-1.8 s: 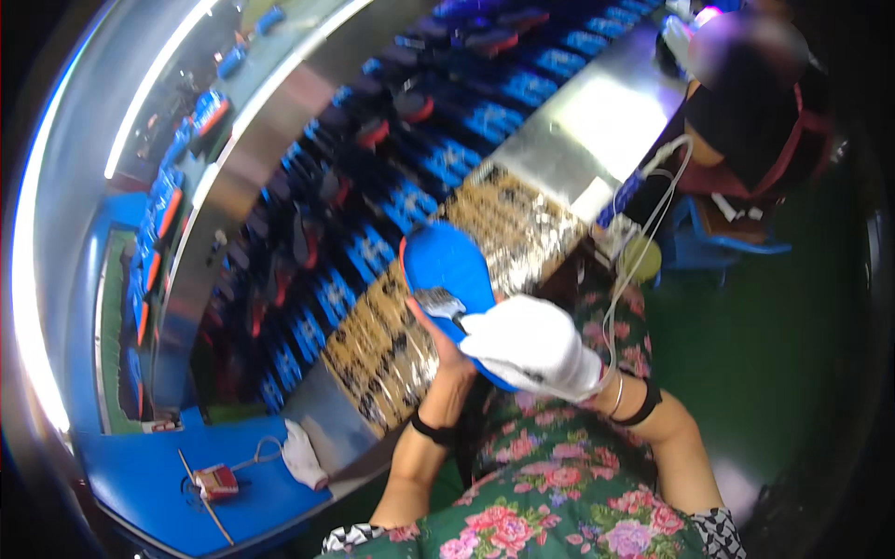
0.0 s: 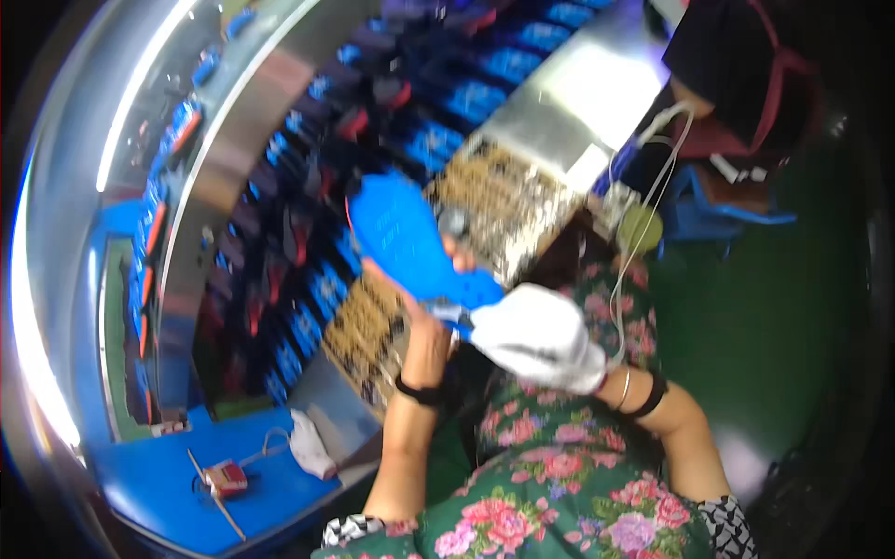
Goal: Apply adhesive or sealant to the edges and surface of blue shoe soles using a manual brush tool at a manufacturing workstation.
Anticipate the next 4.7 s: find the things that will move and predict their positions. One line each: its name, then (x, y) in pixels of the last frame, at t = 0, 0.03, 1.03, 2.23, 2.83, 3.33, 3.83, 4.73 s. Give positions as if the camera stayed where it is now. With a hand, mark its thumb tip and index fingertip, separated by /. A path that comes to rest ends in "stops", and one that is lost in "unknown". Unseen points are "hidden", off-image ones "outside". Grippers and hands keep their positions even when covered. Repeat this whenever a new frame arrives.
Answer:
glue brush with black handle and tube: (473, 333) (470, 330) (467, 338) (502, 290) (482, 284) (461, 284) (469, 302) (481, 342)
blue shoe sole with orange edge: (417, 253) (412, 251) (432, 262) (435, 309) (468, 301) (475, 300) (455, 283) (433, 266)
left hand: (360, 267)/(441, 245) (358, 267)/(438, 242) (364, 246)/(453, 228) (394, 317)/(419, 288) (421, 330)/(497, 287) (450, 318)/(496, 286) (432, 308)/(493, 267) (397, 290)/(466, 238)
right hand: (493, 343)/(487, 335) (495, 339)/(490, 327) (491, 360)/(478, 356) (520, 287)/(512, 276) (505, 298)/(498, 272) (488, 321)/(465, 304) (495, 318)/(491, 304) (504, 361)/(498, 350)

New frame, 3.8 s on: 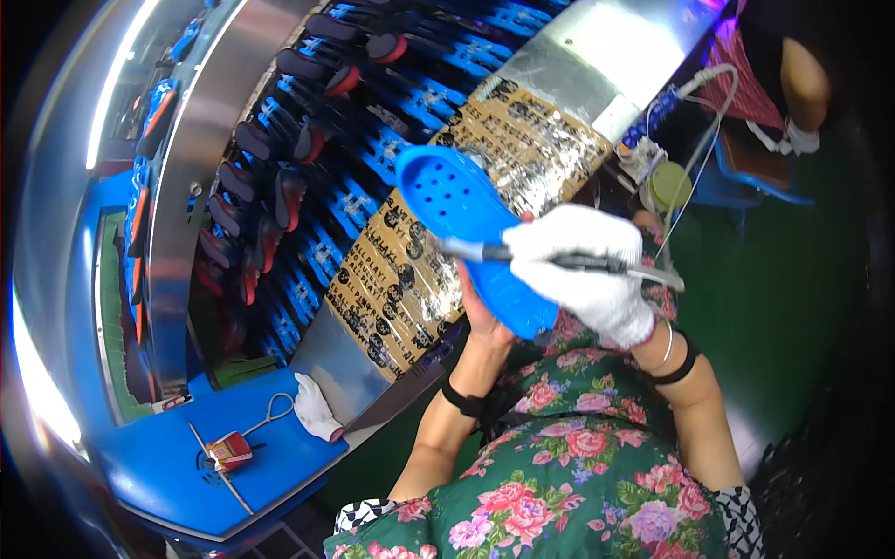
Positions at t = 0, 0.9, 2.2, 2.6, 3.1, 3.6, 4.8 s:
glue brush with black handle and tube: (496, 253) (508, 299) (515, 299) (511, 333) (527, 190) (577, 211) (510, 210)
blue shoe sole with orange edge: (473, 233) (450, 212) (499, 197) (484, 194) (492, 214) (301, 204) (181, 56)
left hand: (447, 260)/(514, 216) (409, 240)/(488, 182) (423, 222)/(512, 188) (426, 213)/(508, 192) (441, 222)/(513, 207) (255, 314)/(342, 172) (190, 65)/(133, 84)
right hand: (526, 272)/(522, 255) (532, 322)/(528, 309) (542, 332)/(526, 323) (539, 326)/(535, 312) (545, 230)/(531, 219) (601, 215)/(591, 196) (525, 209)/(518, 197)

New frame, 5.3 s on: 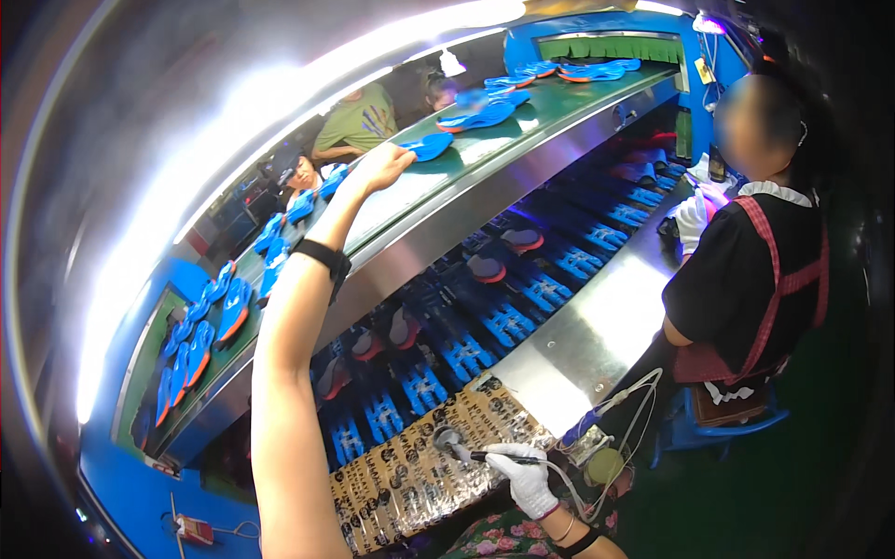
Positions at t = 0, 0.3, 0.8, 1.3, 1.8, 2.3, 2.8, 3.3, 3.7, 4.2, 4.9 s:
glue brush with black handle and tube: (480, 456) (486, 450) (474, 453) (479, 452) (435, 466) (419, 483) (415, 488) (418, 472) (418, 488) (418, 490) (425, 511)
blue shoe sole with orange edge: (424, 147) (441, 142) (393, 144) (313, 365) (441, 503) (442, 491) (431, 496) (438, 492) (441, 498) (435, 480) (418, 474)
left hand: (411, 156)/(407, 164) (442, 153)/(434, 133) (384, 136)/(378, 130) (320, 372)/(331, 334) (408, 487)/(456, 480) (401, 475)/(437, 456) (390, 480)/(428, 460) (394, 482)/(439, 459) (402, 490)/(451, 469) (398, 481)/(444, 461) (382, 473)/(450, 483)
right hand: (490, 459)/(489, 450) (496, 454)/(495, 447) (488, 456)/(485, 448) (493, 452)/(493, 444) (449, 471)/(447, 458) (432, 495)/(431, 477) (429, 503)/(427, 486) (433, 492)/(429, 479) (429, 509)/(423, 500) (433, 516)/(421, 507) (438, 530)/(429, 523)

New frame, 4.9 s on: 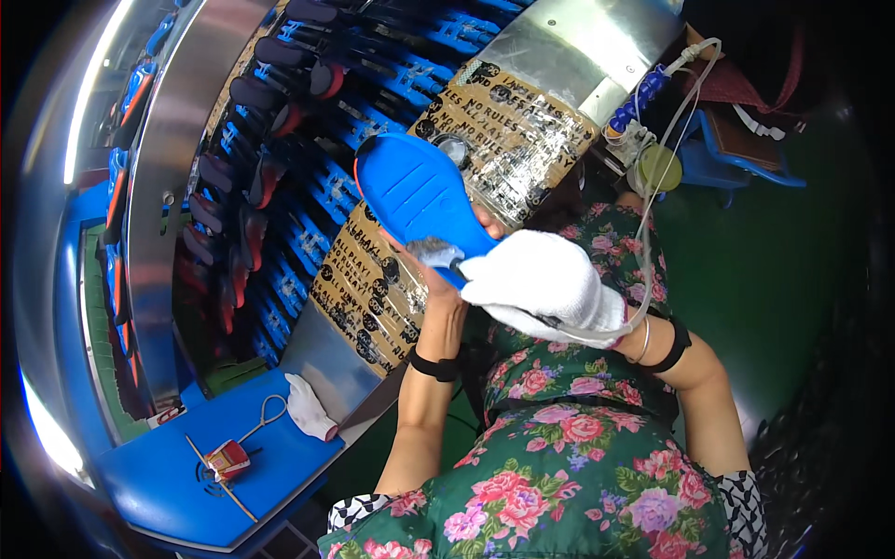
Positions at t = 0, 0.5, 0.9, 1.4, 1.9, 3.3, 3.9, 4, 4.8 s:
glue brush with black handle and tube: (463, 266) (479, 258) (483, 277) (487, 325) (488, 301) (469, 198) (484, 221) (482, 220) (490, 298)
blue shoe sole with orange edge: (427, 214) (415, 220) (415, 218) (432, 217) (470, 221) (474, 245) (448, 227) (445, 224) (426, 195)
left hand: (374, 237)/(475, 215) (353, 243)/(436, 204) (350, 239)/(424, 194) (354, 215)/(448, 181) (397, 186)/(488, 188) (441, 266)/(491, 226) (426, 244)/(481, 197) (422, 243)/(477, 194) (383, 216)/(472, 170)
right hand: (492, 293)/(479, 284) (505, 293)/(495, 276) (506, 307)/(499, 297) (512, 332)/(503, 324) (518, 328)/(504, 324) (502, 247)/(481, 227) (510, 259)/(506, 243) (513, 250)/(510, 235) (521, 312)/(509, 296)

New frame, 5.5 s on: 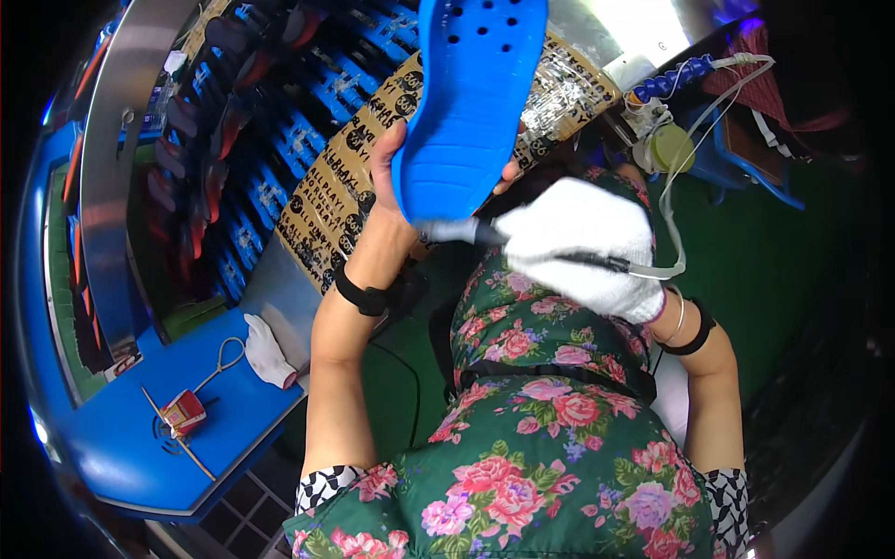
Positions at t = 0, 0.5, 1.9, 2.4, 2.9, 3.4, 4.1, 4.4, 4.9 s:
glue brush with black handle and tube: (488, 232) (473, 240) (555, 103) (519, 76) (537, 52) (529, 86) (512, 91) (530, 68) (473, 106)
blue shoe sole with orange edge: (468, 101) (449, 87) hidden hidden hidden hidden hidden hidden hidden
blue shoe sole with orange edge: hidden hidden hidden hidden hidden hidden hidden (388, 149) (479, 165)
left hand: (378, 117)/(497, 93) (375, 104)/(474, 88) unknown
right hand: (521, 270)/(515, 256) (505, 240)/(501, 220) (576, 112)/(568, 97) (535, 85)/(533, 73) (549, 63)/(547, 52) (544, 96)/(535, 85) (533, 94)/(528, 82) (563, 73)/(552, 55) (511, 130)/(505, 92)

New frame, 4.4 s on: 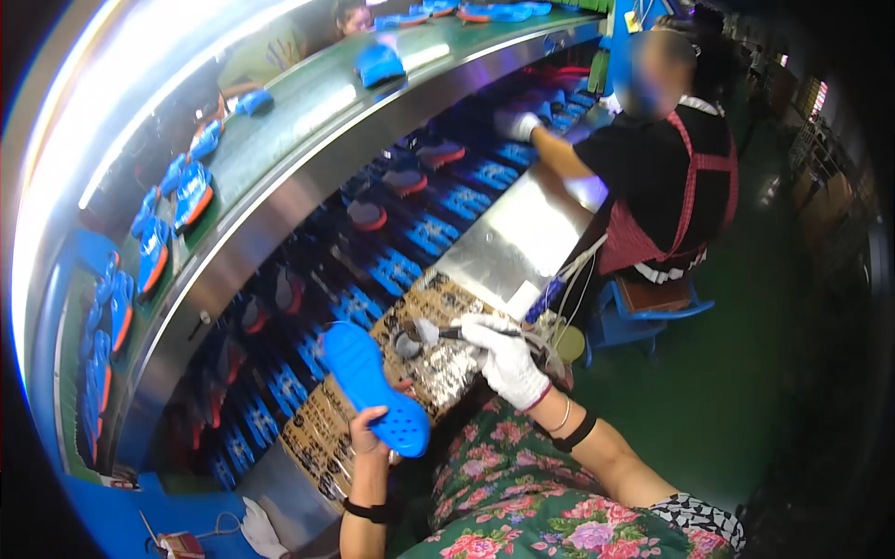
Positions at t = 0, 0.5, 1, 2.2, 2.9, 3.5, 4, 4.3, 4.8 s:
glue brush with black handle and tube: (450, 333) (419, 366) (413, 378) (434, 403) (442, 392) (437, 403) (438, 415) (432, 437) (445, 386)
blue shoe sole with orange edge: (373, 389) (428, 396) (426, 395) (410, 373) (405, 345) (394, 353) (399, 357) (414, 369) (383, 372)
left hand: (382, 407)/(393, 374) (372, 396)/(409, 362) (383, 404)/(411, 367) (355, 382)/(427, 373) (349, 358)/(419, 338) (333, 366)/(404, 345) (343, 343)/(414, 339) (356, 341)/(435, 347) (353, 376)/(375, 356)
right hand: (469, 332)/(462, 321) (439, 376)/(433, 358) (433, 392)/(426, 382) (448, 420)/(440, 409) (466, 408)/(460, 395) (457, 412)/(456, 404) (455, 423)/(450, 413) (454, 445)/(444, 439) (460, 384)/(453, 376)

